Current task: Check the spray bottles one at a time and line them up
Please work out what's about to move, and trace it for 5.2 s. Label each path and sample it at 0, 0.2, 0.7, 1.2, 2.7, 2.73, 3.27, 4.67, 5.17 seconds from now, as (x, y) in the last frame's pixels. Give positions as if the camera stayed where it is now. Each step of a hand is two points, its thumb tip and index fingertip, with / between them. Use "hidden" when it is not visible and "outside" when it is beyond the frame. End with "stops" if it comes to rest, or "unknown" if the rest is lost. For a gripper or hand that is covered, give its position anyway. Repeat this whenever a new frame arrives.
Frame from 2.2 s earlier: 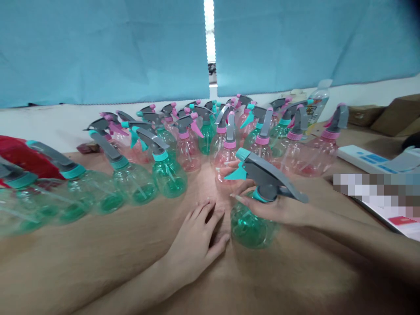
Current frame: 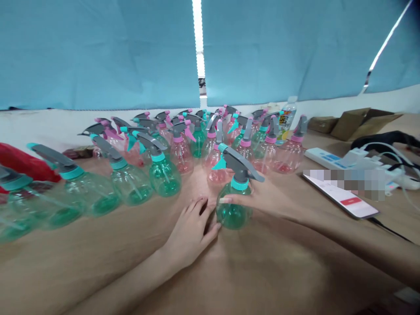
green spray bottle: (237, 194) (237, 194) (206, 181) (194, 170) (193, 163) stops
pink spray bottle: (217, 159) (217, 159) (217, 159) (217, 159) (221, 162) (222, 162) (238, 196) (247, 181) (247, 182)
left hand: (218, 224)/(218, 208) (218, 225)/(217, 206) (187, 241)/(190, 221) (186, 242)/(190, 224) (195, 229)/(200, 216) (198, 227)/(202, 212) (247, 221)/(227, 181) (229, 219)/(227, 198) (229, 220)/(227, 201)
right hand: (223, 197)/(224, 179) (233, 209)/(233, 174) (202, 189)/(207, 173) (189, 175)/(197, 158) (216, 165)/(226, 157) (217, 167)/(227, 160) (239, 202)/(232, 173) (245, 171)/(238, 165) unknown

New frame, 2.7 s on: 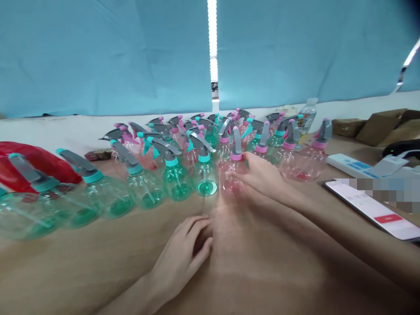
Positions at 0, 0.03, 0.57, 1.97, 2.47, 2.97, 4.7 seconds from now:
pink spray bottle: (234, 167) (236, 168) (256, 206) (267, 190) (266, 191) stops
left hand: (208, 238)/(212, 224) (211, 236)/(215, 220) (264, 234)/(241, 189) (243, 228)/(240, 206) (243, 229)/(240, 209) stops
right hand: (229, 171)/(239, 162) (231, 173)/(241, 165) (258, 215)/(248, 181) (263, 179)/(255, 173) unknown

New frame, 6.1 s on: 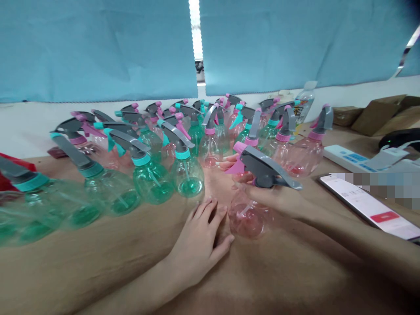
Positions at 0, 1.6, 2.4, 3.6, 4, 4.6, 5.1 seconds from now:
right hand: (240, 187)/(239, 180) (244, 190)/(241, 186) (244, 188)/(235, 176) (248, 191)/(228, 173) (247, 191)/(227, 172) (249, 193)/(249, 192) (249, 195)/(255, 195)

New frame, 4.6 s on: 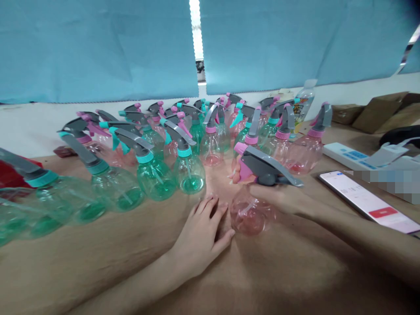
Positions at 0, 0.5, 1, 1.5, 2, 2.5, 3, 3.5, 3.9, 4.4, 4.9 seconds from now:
pink spray bottle: (255, 199) (252, 197) (252, 197) (252, 197) (252, 197) (253, 197) (253, 198) (252, 197) (255, 199) (253, 198) (247, 184)
left hand: (232, 232)/(228, 211) (232, 231)/(228, 213) (232, 231)/(229, 212) (232, 232)/(229, 212) (232, 232)/(229, 212) (232, 232)/(228, 212) (232, 232)/(228, 212) (233, 231)/(229, 211) (234, 233)/(228, 210) (234, 233)/(229, 211) (218, 238)/(217, 215)
right hand: (249, 188)/(249, 187) (248, 190)/(254, 190) (247, 189)/(228, 167) (247, 187)/(225, 169) (247, 186)/(236, 172) (247, 186)/(233, 172) (244, 184)/(235, 175) (248, 187)/(232, 173) (235, 182)/(239, 179) (238, 196)/(260, 198) (241, 200)/(256, 188)

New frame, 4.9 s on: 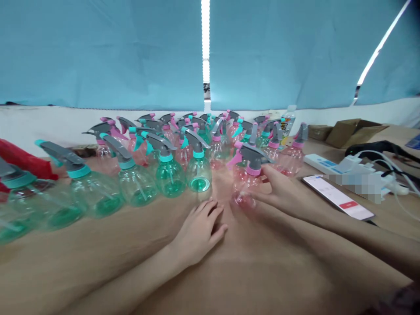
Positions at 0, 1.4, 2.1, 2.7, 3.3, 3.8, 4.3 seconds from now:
pink spray bottle: (249, 180) (224, 160) stops
pink spray bottle: (251, 144) (251, 144) (251, 144) (256, 154) (270, 164) (266, 185) (263, 191)
left hand: (226, 226)/(224, 208) (213, 229)/(216, 211) (229, 217)/(229, 204) (247, 207)/(245, 197) (248, 203)/(241, 184) (257, 214)/(239, 180) (265, 226)/(240, 188)
right hand: (246, 191)/(257, 182) (218, 168)/(228, 153) (257, 161)/(261, 152) (245, 158)/(250, 149) (258, 174)/(262, 168) (252, 192)/(248, 165) (239, 179)/(241, 166)

